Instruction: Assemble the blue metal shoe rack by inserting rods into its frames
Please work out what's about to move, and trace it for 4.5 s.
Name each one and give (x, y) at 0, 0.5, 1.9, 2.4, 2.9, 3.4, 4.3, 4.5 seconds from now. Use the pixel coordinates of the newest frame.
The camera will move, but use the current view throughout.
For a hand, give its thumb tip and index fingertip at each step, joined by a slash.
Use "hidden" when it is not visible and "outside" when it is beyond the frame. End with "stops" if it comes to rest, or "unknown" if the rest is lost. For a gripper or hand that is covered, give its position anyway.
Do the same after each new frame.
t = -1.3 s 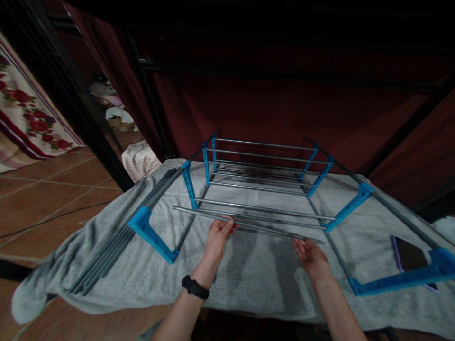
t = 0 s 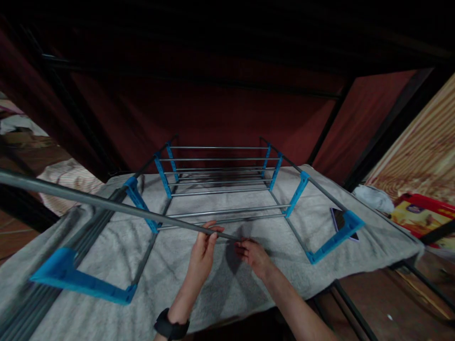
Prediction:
gray metal rod: (139, 213) (184, 125) (217, 236) (216, 237) (227, 236) (233, 234) stops
left hand: (215, 234)/(216, 225) (205, 235)/(207, 223) (194, 246)/(197, 242) (182, 247)/(184, 244) (166, 252)/(169, 250) (161, 246)/(156, 240) (157, 241)/(150, 247) (156, 240)/(150, 247)
right hand: (240, 244)/(241, 241) (242, 240)/(241, 238) (278, 219)/(280, 218) (282, 218)/(284, 220) (288, 223)/(289, 223) (292, 225)/(291, 223) stops

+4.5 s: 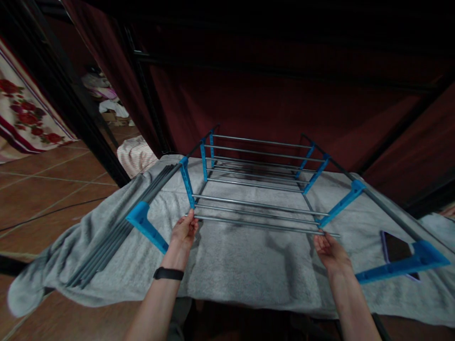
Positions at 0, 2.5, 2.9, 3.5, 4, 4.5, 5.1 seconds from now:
gray metal rod: (260, 225) (249, 223) (249, 221) (257, 225) (260, 226) (250, 224) (247, 223)
right hand: (324, 236)/(326, 234) (331, 233)/(332, 234) (330, 234)/(332, 235) (325, 238)/(328, 238) (296, 234)/(298, 231) (279, 230)/(281, 229) (284, 229)/(286, 229)

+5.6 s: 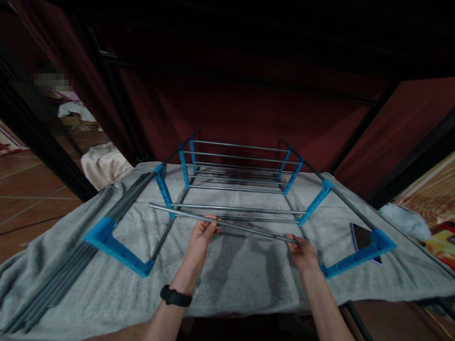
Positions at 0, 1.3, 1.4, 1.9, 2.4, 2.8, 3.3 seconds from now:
gray metal rod: (226, 224) (150, 114) (174, 110) (239, 223) (223, 227) (225, 227) (226, 231)
left hand: (216, 223)/(214, 218) (211, 222)/(212, 210) (209, 223)/(210, 210) (209, 229)/(213, 224) (202, 232)/(208, 227) (202, 232)/(208, 228) (203, 234)/(211, 231)
right hand: (294, 240)/(299, 237) (247, 243)/(246, 244) (250, 241)/(250, 241) (267, 233)/(265, 232) (283, 229)/(282, 223) (284, 228)/(286, 226) (283, 231)/(285, 228)

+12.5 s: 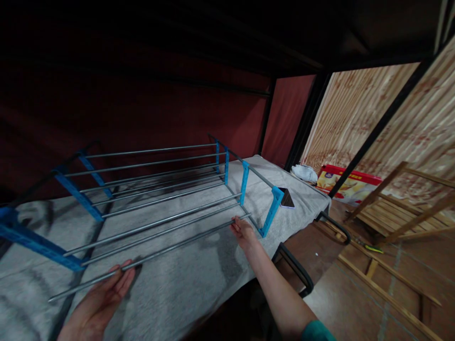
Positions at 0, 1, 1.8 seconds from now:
gray metal rod: (179, 243) (183, 247) (191, 244)
left hand: (122, 273)/(117, 269) (153, 266)/(151, 262) (139, 269)/(133, 270)
right hand: (236, 217)/(238, 220) (222, 230)/(226, 228) (229, 228)/(230, 226)

